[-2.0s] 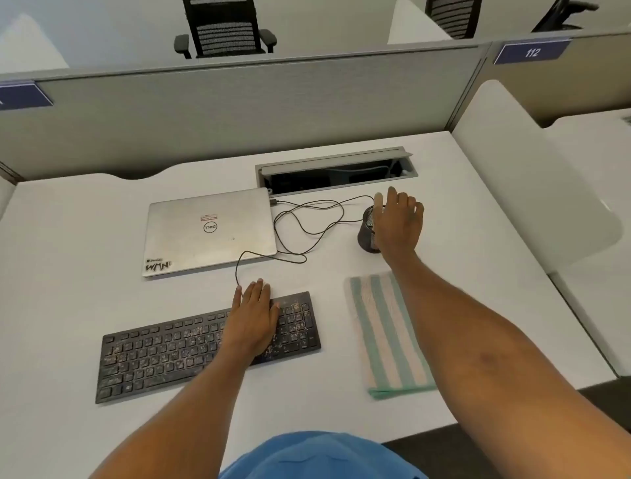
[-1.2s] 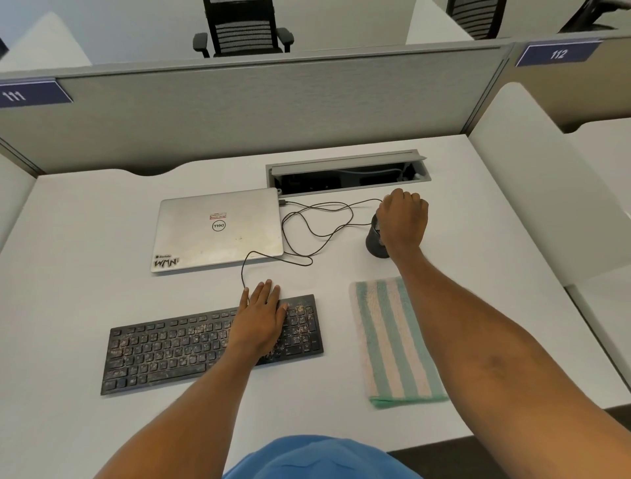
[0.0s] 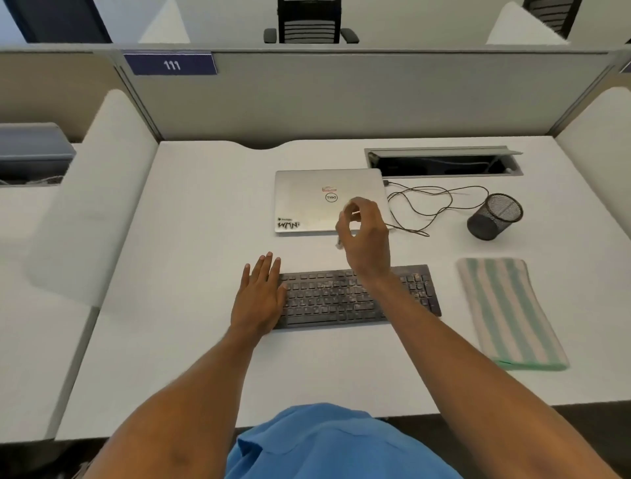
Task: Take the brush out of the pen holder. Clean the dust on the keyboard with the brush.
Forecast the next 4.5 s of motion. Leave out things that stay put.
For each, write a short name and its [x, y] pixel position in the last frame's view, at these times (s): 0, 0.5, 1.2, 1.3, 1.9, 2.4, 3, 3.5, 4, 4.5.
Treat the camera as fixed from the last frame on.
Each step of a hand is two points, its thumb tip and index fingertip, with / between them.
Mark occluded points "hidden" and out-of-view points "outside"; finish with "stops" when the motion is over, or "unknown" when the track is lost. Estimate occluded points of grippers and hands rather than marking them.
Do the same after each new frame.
small cleaning brush: [347, 227] [281, 258] [254, 263] [254, 263] [254, 264] [247, 266] [249, 267] [247, 273] [244, 275] [237, 275]
left hand: [282, 282]/[276, 260] [233, 297]/[227, 275] [234, 305]/[226, 282] stops
right hand: [345, 216]/[348, 209] [290, 236]/[291, 217] [262, 250]/[261, 231] [261, 252]/[259, 232] [262, 255]/[261, 255] [258, 261]/[251, 258] [261, 263]/[250, 262] [254, 271]/[240, 272] [252, 272]/[238, 271] [246, 271]/[232, 271]

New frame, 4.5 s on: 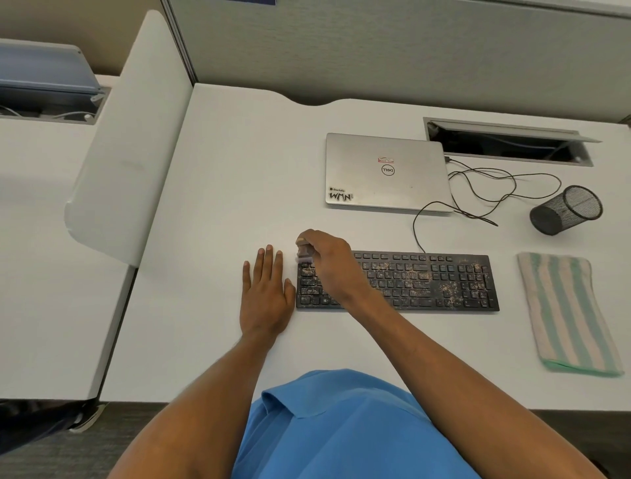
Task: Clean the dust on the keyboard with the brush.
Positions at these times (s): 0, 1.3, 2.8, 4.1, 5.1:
small cleaning brush: [304, 250] [320, 236] [304, 252] [322, 245] [326, 245]
right hand: [314, 247]/[298, 246] [329, 233]/[318, 232] [312, 248]/[301, 247] [331, 239]/[320, 243] [333, 236]/[324, 243]

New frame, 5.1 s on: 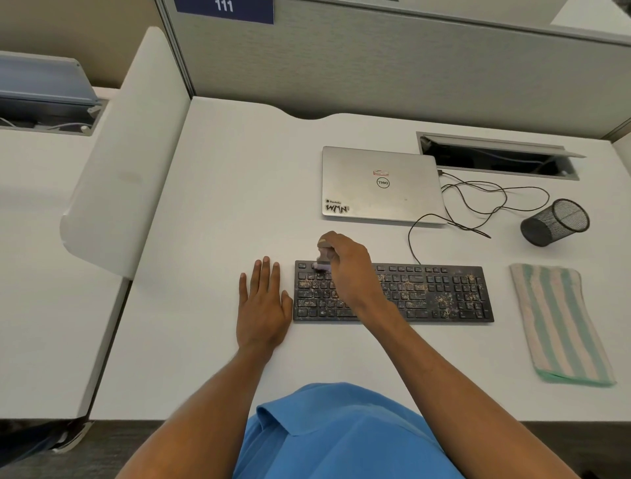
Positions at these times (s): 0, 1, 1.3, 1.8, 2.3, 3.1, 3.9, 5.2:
small cleaning brush: [323, 257] [325, 250] [324, 260] [314, 256] [313, 259] [307, 265] [308, 271] [320, 260]
right hand: [331, 249]/[322, 255] [335, 240]/[337, 256] [332, 247]/[332, 259] [322, 245]/[324, 260] [320, 248]/[324, 266] [312, 255]/[316, 273] [314, 266]/[308, 271] [324, 242]/[327, 259]

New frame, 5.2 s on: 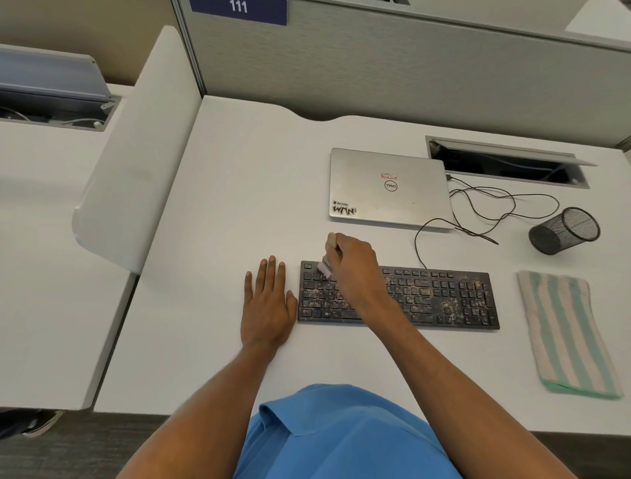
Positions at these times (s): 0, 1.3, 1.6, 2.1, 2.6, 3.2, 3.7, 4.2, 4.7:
small cleaning brush: [326, 261] [325, 261] [323, 267] [318, 270] [317, 261] [307, 259] [308, 268] [304, 275] [309, 275]
right hand: [331, 243]/[334, 260] [332, 246]/[334, 265] [330, 247]/[333, 264] [325, 247]/[327, 264] [325, 243]/[327, 261] [316, 252]/[311, 260] [312, 262]/[311, 270] [312, 273]/[304, 277] [317, 272]/[311, 277]

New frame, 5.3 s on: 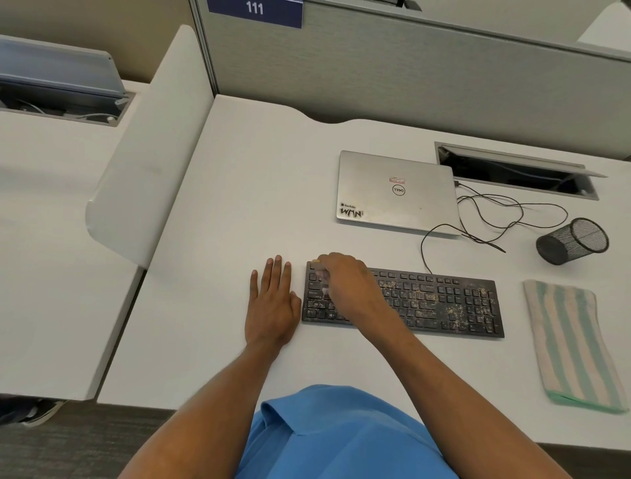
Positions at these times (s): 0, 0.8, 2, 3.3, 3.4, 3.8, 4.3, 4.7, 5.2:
small cleaning brush: [320, 277] [327, 266] [317, 268] [329, 276] [329, 270] [330, 284] [330, 285] [332, 270] [338, 270]
right hand: [325, 271]/[320, 278] [335, 251]/[339, 270] [329, 261]/[327, 268] [337, 256]/[339, 274] [338, 252]/[341, 272] [336, 261]/[338, 276] [335, 263]/[339, 279] [341, 253]/[343, 272] [347, 256]/[349, 271]

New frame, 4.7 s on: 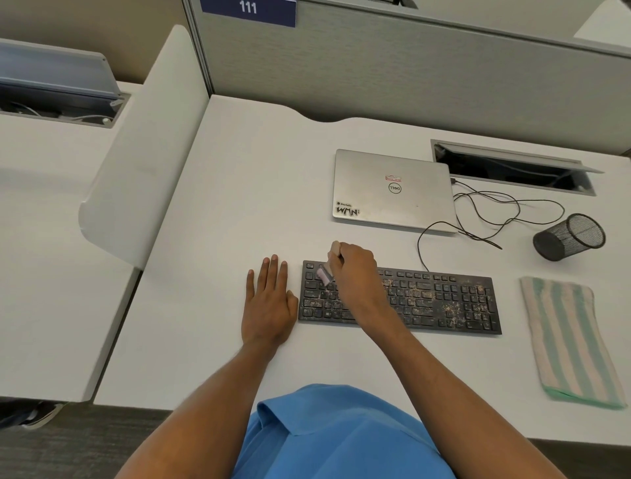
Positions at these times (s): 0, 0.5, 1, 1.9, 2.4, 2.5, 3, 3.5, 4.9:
small cleaning brush: [327, 269] [333, 269] [337, 265] [337, 260] [349, 264] [346, 264] [341, 265] [336, 276] [331, 281]
right hand: [336, 252]/[338, 270] [342, 254]/[344, 270] [340, 251]/[338, 267] [343, 255]/[341, 265] [356, 255]/[347, 262] [352, 251]/[347, 264] [349, 248]/[348, 265] [345, 248]/[346, 265] [340, 266]/[341, 288]

